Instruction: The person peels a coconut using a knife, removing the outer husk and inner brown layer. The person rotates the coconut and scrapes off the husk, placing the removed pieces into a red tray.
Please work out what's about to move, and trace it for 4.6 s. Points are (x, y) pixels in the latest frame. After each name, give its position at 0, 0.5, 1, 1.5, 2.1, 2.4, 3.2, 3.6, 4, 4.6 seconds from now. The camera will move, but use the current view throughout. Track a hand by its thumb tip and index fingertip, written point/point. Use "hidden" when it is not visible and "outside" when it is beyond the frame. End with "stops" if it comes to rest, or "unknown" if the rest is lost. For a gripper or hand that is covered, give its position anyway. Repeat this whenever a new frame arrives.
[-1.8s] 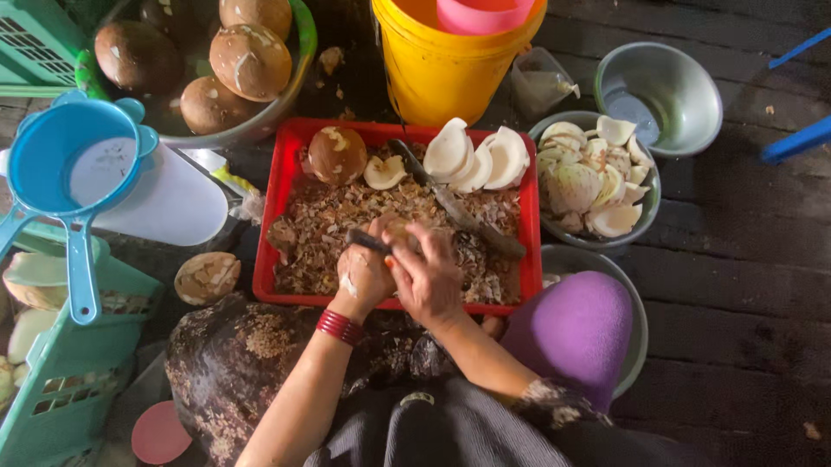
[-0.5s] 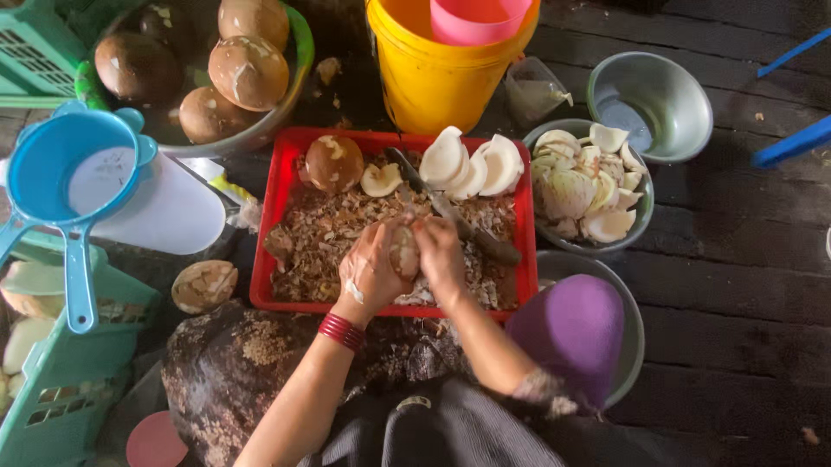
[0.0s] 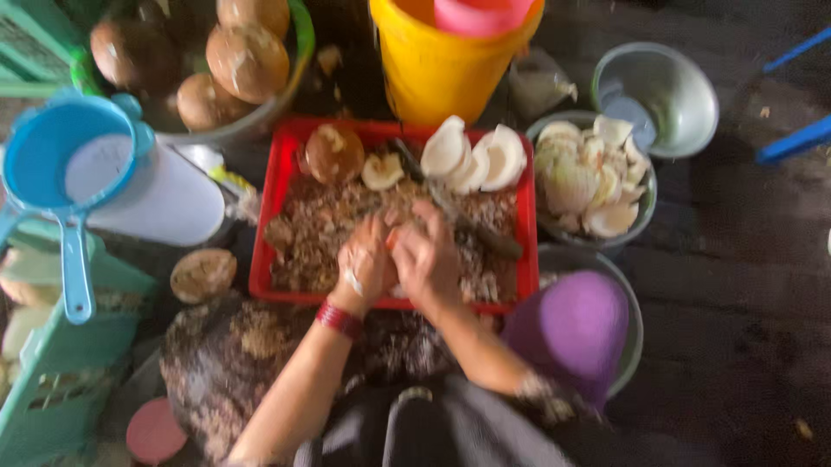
small peeling knife: (388, 221) (383, 236) (403, 208) (409, 196) (402, 218) (412, 198) (409, 200) (406, 205) (404, 208) (384, 242)
left hand: (406, 250)/(394, 212) (413, 255)/(394, 209) (399, 260)/(398, 216) (413, 268)/(396, 221) (412, 268)/(400, 220) (414, 271)/(400, 217) (411, 276)/(403, 216) (410, 271)/(391, 221) (401, 255)/(397, 217) (414, 250)/(390, 216)
right hand: (407, 235)/(409, 237) (407, 239)/(406, 233) (417, 221)/(413, 225) (412, 222)/(403, 225) (414, 241)/(412, 240) (422, 221)/(417, 224) (420, 213)/(413, 216) (412, 227)/(404, 228) (418, 221)/(412, 225) (408, 231)/(406, 225)

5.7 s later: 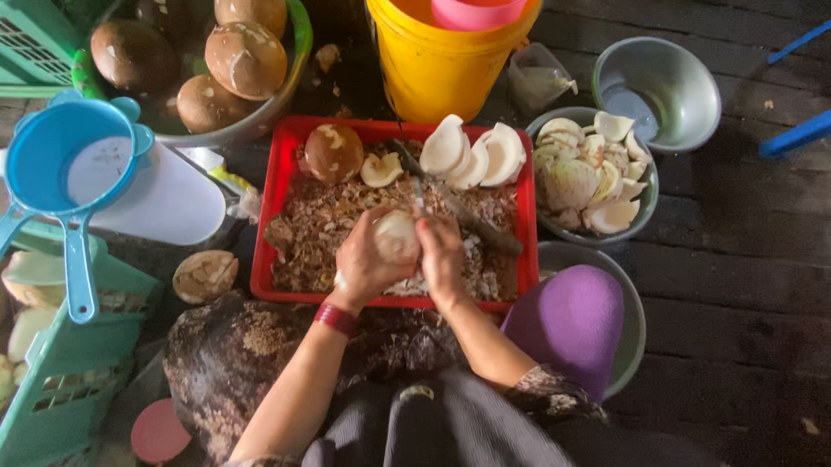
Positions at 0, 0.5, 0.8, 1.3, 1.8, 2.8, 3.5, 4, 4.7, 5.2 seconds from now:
small peeling knife: (419, 204) (374, 247) (386, 240) (377, 234) (411, 197) (399, 222) (412, 205) (402, 198) (423, 188) (425, 200)
left hand: (422, 267)/(392, 214) (412, 257)/(396, 214) (415, 257)/(389, 208) (410, 243)/(395, 211) (417, 258)/(397, 212) (413, 260)/(398, 222) (421, 259)/(392, 213) (418, 267)/(398, 214) (420, 266)/(403, 231) (410, 258)/(391, 212)
right hand: (425, 235)/(417, 225) (395, 249)/(393, 232) (408, 237)/(405, 224) (405, 245)/(404, 233) (413, 220)/(407, 220) (414, 237)/(414, 237) (418, 236)/(418, 228) (418, 225)/(419, 223) (433, 214)/(417, 213) (417, 226)/(407, 225)

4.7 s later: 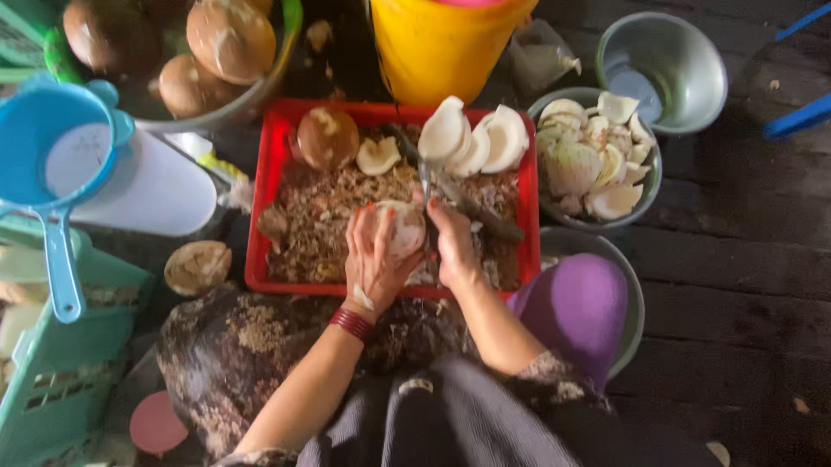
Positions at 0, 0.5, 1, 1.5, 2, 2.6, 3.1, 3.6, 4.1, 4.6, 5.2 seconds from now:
partly peeled coconut: (397, 230) (399, 241) (397, 239) (401, 242) (398, 254) (398, 249) (395, 253) (399, 248) (394, 246) (396, 237) (402, 256)
small peeling knife: (425, 183) (427, 196) (397, 210) (418, 204) (401, 206) (418, 208) (394, 202) (429, 210) (387, 229) (381, 219) (423, 209)
left hand: (422, 263)/(405, 228) (412, 255)/(392, 209) (407, 247)/(392, 213) (423, 264)/(393, 216) (419, 264)/(389, 219) (419, 264)/(391, 221) (406, 261)/(389, 223) (419, 268)/(384, 218) (407, 252)/(390, 214) (419, 246)/(387, 205) (417, 276)/(395, 221)
right hand: (435, 210)/(419, 208) (419, 223)/(409, 221) (407, 225)/(409, 221) (415, 212)/(408, 218) (418, 225)/(415, 220) (417, 210)/(410, 223) (420, 228)/(417, 224) (426, 225)/(423, 221) (402, 236)/(406, 229) (410, 230)/(410, 225) (429, 214)/(418, 215)

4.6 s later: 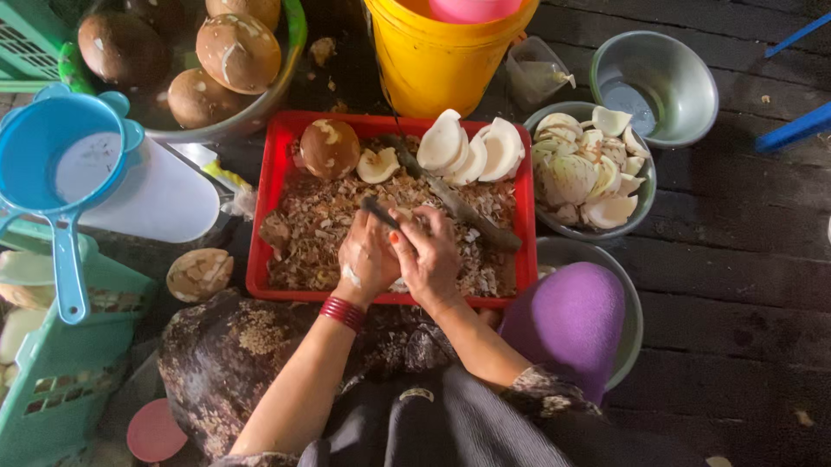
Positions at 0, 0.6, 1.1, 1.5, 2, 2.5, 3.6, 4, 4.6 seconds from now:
partly peeled coconut: (395, 231) (401, 250) (394, 245) (388, 241) (388, 239) (390, 239) (395, 233) (398, 240) (395, 241)
small peeling knife: (380, 214) (421, 205) (431, 195) (416, 207) (416, 196) (381, 230) (395, 207) (400, 192) (403, 198)
left hand: (417, 241)/(386, 200) (415, 270)/(394, 214) (403, 278)/(377, 201) (407, 267)/(371, 204) (403, 271)/(373, 212) (416, 252)/(386, 209) (411, 247)/(388, 204) (413, 263)/(394, 211) (419, 256)/(391, 210)
right hand: (408, 225)/(409, 220) (427, 210)/(417, 211) (438, 211)/(427, 209) (425, 219)/(420, 217) (428, 216)/(420, 213) (402, 235)/(402, 230) (408, 226)/(405, 219) (411, 226)/(408, 232) (410, 217)/(402, 221)

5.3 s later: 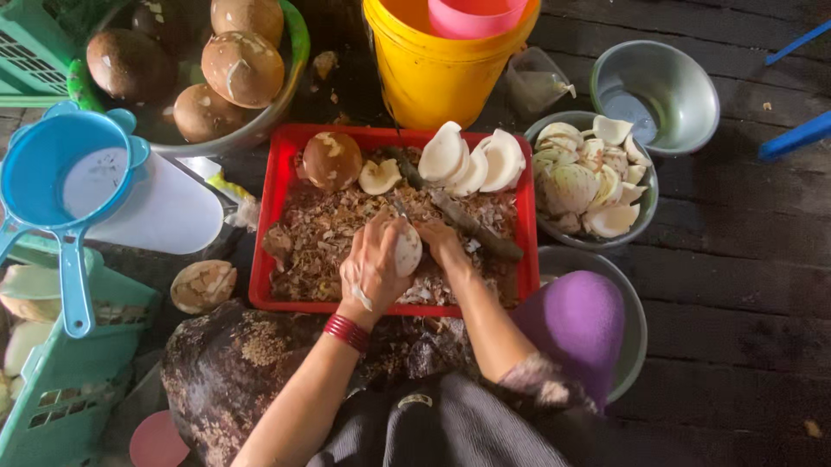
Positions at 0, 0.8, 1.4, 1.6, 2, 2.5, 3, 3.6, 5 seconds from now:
small peeling knife: (401, 209) (411, 204) (405, 207) (403, 193) (417, 211) (416, 194) (416, 215) (410, 197) (415, 204)
left hand: (414, 273)/(404, 217) (413, 266)/(393, 218) (414, 259)/(388, 206) (421, 266)/(392, 217) (404, 265)/(402, 211) (410, 269)/(390, 219) (411, 264)/(395, 212) (411, 261)/(397, 212) (415, 250)/(398, 210)
right hand: (420, 211)/(411, 220) (415, 223)/(408, 224) (417, 233)/(415, 229) (404, 217)/(400, 228) (423, 213)/(415, 217) (414, 218)/(408, 222) (419, 226)/(414, 224) (416, 211)/(408, 215) (416, 213)/(402, 225)

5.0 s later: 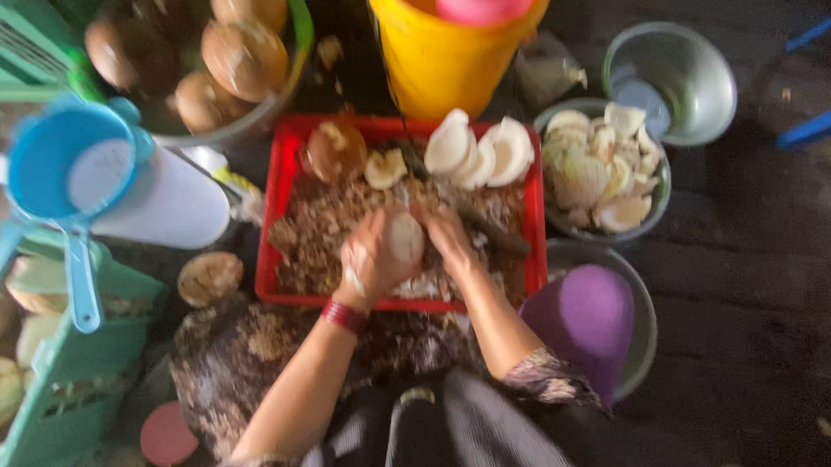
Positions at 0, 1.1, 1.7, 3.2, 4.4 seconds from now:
small peeling knife: (414, 198) (410, 205) (382, 225) (388, 225) (400, 221)
left hand: (415, 245)/(397, 205) (420, 262)/(402, 216) (422, 242)/(401, 211) (424, 260)/(387, 208) (416, 259)/(407, 213)
right hand: (415, 208)/(402, 220) (427, 211)/(413, 218) (407, 227)/(410, 221) (410, 240)/(412, 232) (411, 234)/(411, 220)

